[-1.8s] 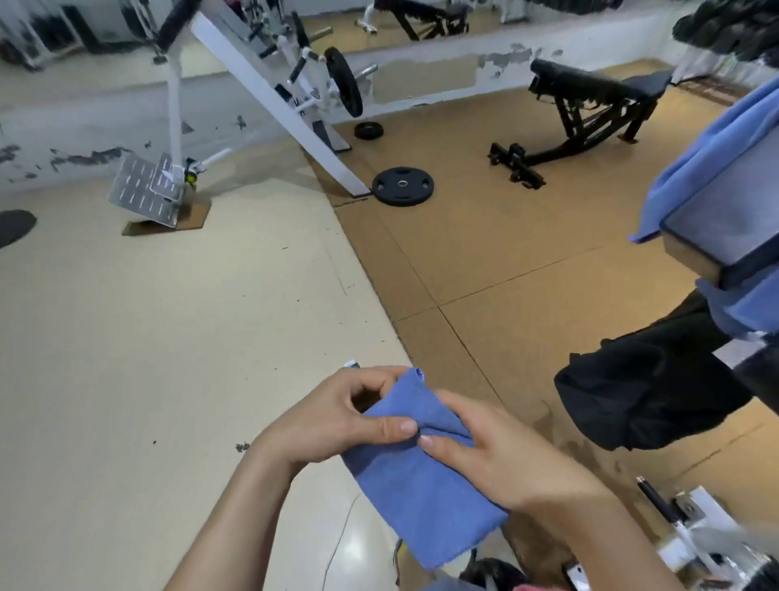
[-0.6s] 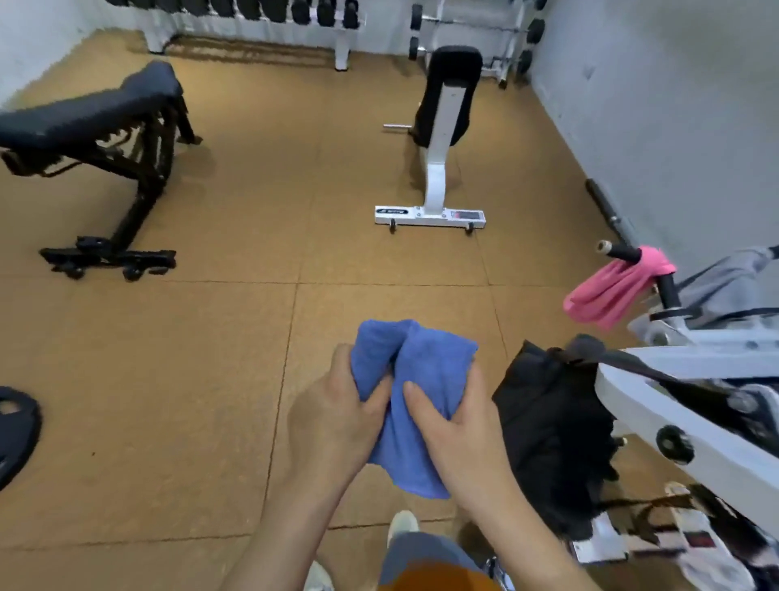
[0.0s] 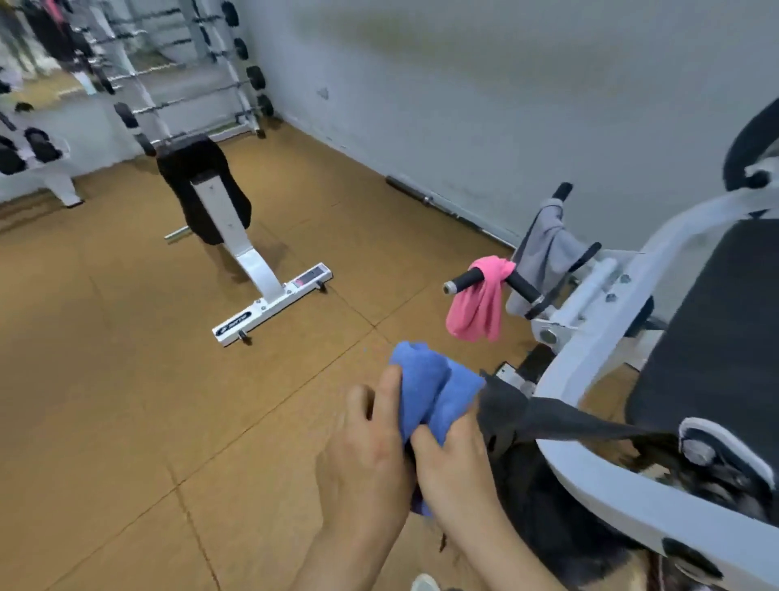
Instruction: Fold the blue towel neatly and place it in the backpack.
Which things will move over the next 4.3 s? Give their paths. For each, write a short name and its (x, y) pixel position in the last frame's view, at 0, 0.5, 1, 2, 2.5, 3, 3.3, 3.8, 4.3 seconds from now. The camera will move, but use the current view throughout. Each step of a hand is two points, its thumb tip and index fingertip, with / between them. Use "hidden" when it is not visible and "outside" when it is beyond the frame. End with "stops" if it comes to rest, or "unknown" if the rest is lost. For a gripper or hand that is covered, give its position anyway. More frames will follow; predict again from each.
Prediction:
blue towel: (432, 396) (455, 379) (520, 429) (612, 329) (695, 382) outside outside (662, 366) outside
black canvas backpack: (542, 494) (542, 494) (497, 465) (524, 335) (569, 339) (615, 343) (561, 368) (547, 376) (599, 380)
left hand: (411, 431)/(401, 370) (429, 414)/(456, 396) (468, 445)/(484, 425) (473, 251)/(470, 248) unknown
right hand: (411, 423)/(416, 401) (451, 351)/(446, 372) (524, 405)/(526, 409) (646, 270)/(636, 277) unknown

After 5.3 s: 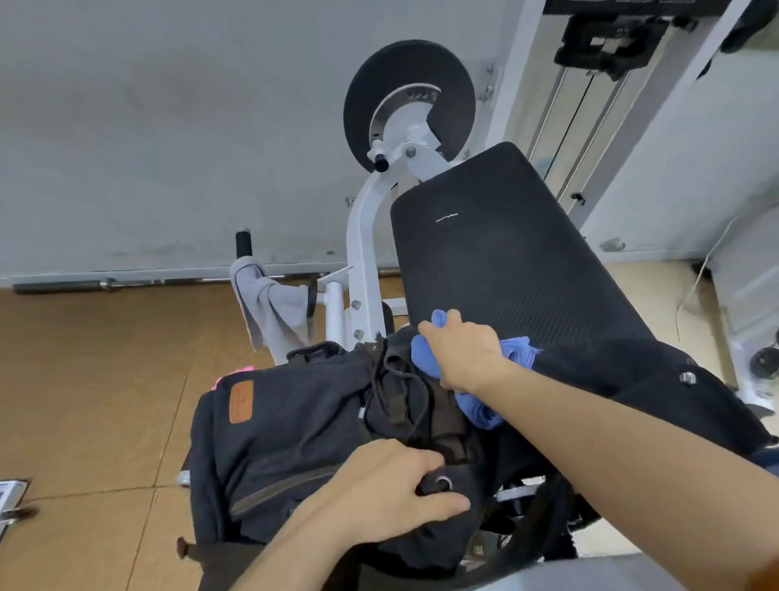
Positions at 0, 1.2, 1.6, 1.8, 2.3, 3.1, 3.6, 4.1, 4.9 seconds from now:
blue towel: (477, 378) (491, 360) (466, 373) (457, 357) hidden hidden hidden hidden hidden
black canvas backpack: (371, 445) (411, 442) (409, 428) (407, 420) (396, 425) (392, 444) (400, 438) (396, 434) (401, 487)
pink towel: (234, 373) (234, 373) (234, 373) (234, 373) (234, 373) (234, 373) (234, 373) (234, 373) (237, 407)
left hand: (471, 482)/(416, 484) (426, 302)/(446, 278) (442, 276)/(480, 251) (450, 269)/(482, 246) (454, 280)/(459, 246) (382, 333)/(405, 301) (398, 334)/(422, 324) (333, 362)/(326, 331) (243, 447)/(269, 436)
right hand: (454, 371)/(435, 329) (483, 345)/(504, 277) (475, 388)/(475, 337) (451, 357)/(458, 323) (409, 361)/(404, 362) (419, 429)/(450, 422) (501, 434)/(479, 400) (542, 427)/(518, 402) (374, 432)/(350, 390)

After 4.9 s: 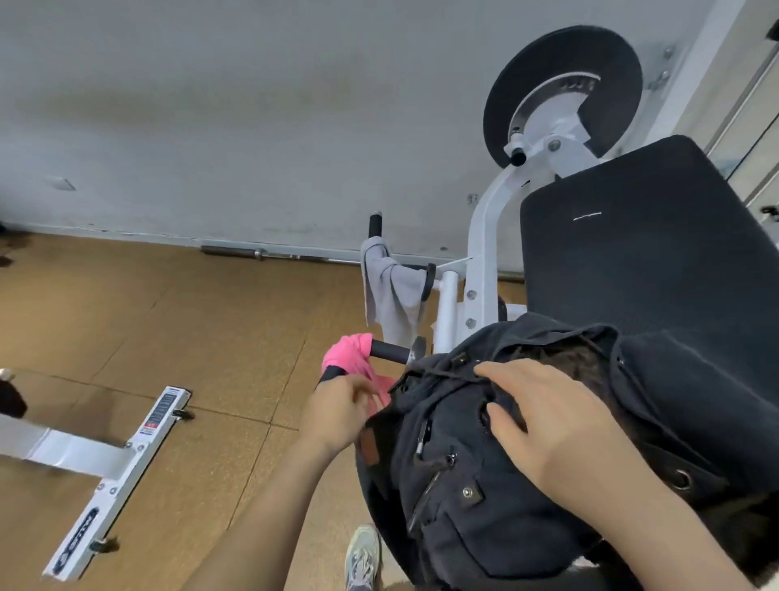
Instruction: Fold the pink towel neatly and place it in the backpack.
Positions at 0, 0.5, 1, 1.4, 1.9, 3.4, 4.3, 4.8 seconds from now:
black canvas backpack: (499, 469) (595, 489) stops
pink towel: (353, 363) (291, 337) (243, 323) (152, 351) (3, 369) (467, 324) (589, 242) (577, 256)
left hand: (357, 395)/(378, 392) (298, 370)/(310, 347) (301, 318)/(303, 334) (217, 353)/(243, 326) (114, 308)/(154, 286) (412, 290)/(392, 291) (481, 305)/(479, 319) (491, 339)/(500, 328)
right hand: (487, 402)/(468, 359) (325, 360)/(328, 339) (304, 315)/(297, 320) (250, 332)/(269, 343) (179, 329)/(177, 339) (753, 257)/(758, 300) outside (771, 306)/outside

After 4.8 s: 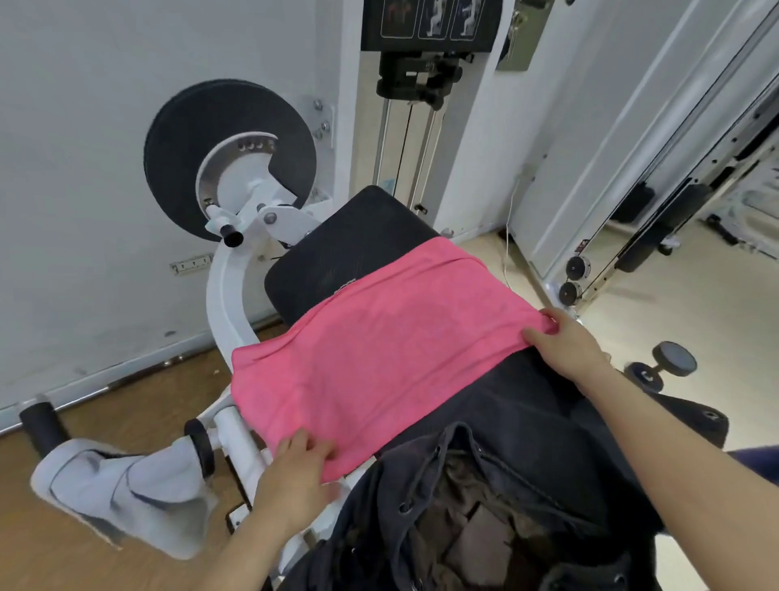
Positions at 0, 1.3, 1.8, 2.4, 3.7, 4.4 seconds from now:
black canvas backpack: (487, 518) (487, 518) (487, 518) (487, 518) outside outside
pink towel: (383, 353) (409, 348) (391, 325) (381, 302) (391, 341) (391, 341)
left hand: (339, 480)/(337, 454) (247, 338)/(251, 351) (226, 348)/(220, 347) (422, 372)/(406, 329) (340, 524)/(350, 482) (320, 493)/(330, 463)
right hand: (522, 329)/(538, 314) (432, 246)/(432, 250) (397, 222)/(404, 214) (462, 253)/(470, 290) outside/(464, 488) (465, 464)/(478, 467)

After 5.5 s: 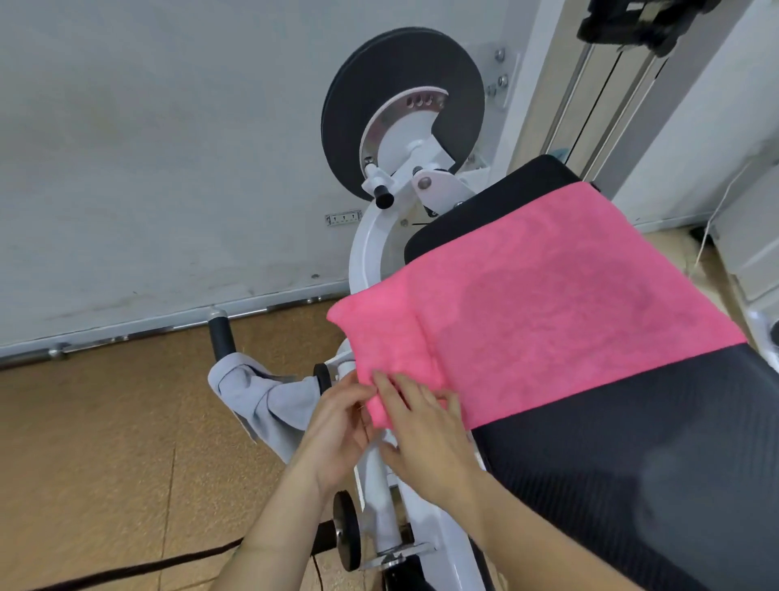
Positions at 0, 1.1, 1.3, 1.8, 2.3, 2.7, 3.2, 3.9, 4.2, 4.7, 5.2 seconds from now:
pink towel: (529, 311) (528, 317) (533, 314) (563, 309) (611, 484) (617, 545) outside outside outside outside outside
left hand: (383, 393)/(389, 370) (548, 365)/(567, 344) (527, 385)/(571, 377) (585, 360)/(602, 364) (631, 349)/(617, 332) (630, 367)/(637, 361) (598, 358)/(602, 386) (667, 470)/(666, 412) (591, 394)/(606, 422) (223, 484)/(206, 539) (133, 455)/(105, 482)
right hand: (388, 453)/(377, 378) (648, 368)/(677, 337) (661, 381)/(675, 378) (627, 361)/(632, 350) (621, 352)/(596, 360) (626, 392)/(596, 384) (625, 428)/(586, 439) (635, 453)/(624, 456) (640, 561)/(690, 537) outside outside

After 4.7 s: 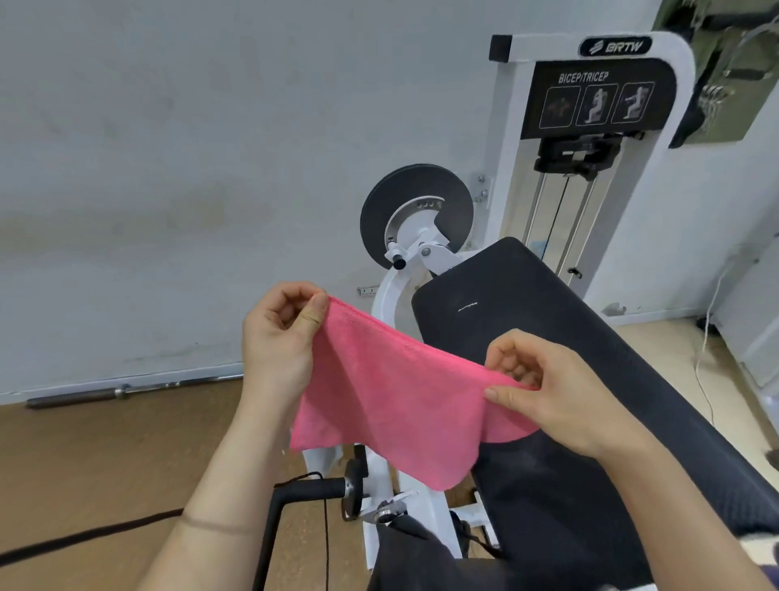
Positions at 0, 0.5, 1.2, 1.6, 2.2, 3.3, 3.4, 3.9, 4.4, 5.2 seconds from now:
pink towel: (402, 396) (330, 422) (249, 341) (321, 329) (467, 347) (505, 331) (505, 331) (506, 336) (493, 323) (510, 313)
left hand: (323, 295)/(322, 293) (273, 322)/(267, 321) (227, 263)/(219, 260) (295, 249)/(292, 244) (472, 268)/(472, 267) (449, 309)/(452, 302) (436, 314)/(437, 310) (437, 316)/(434, 313) (426, 311)/(431, 309) (456, 288)/(462, 282)
right hand: (484, 394)/(489, 378) (418, 416)/(416, 411) (353, 372)/(343, 373) (399, 367)/(394, 361) (569, 364)/(561, 363) (501, 392)/(502, 399) (474, 398)/(471, 409) (470, 408)/(475, 418) (467, 394)/(476, 400) (525, 342)/(524, 349)

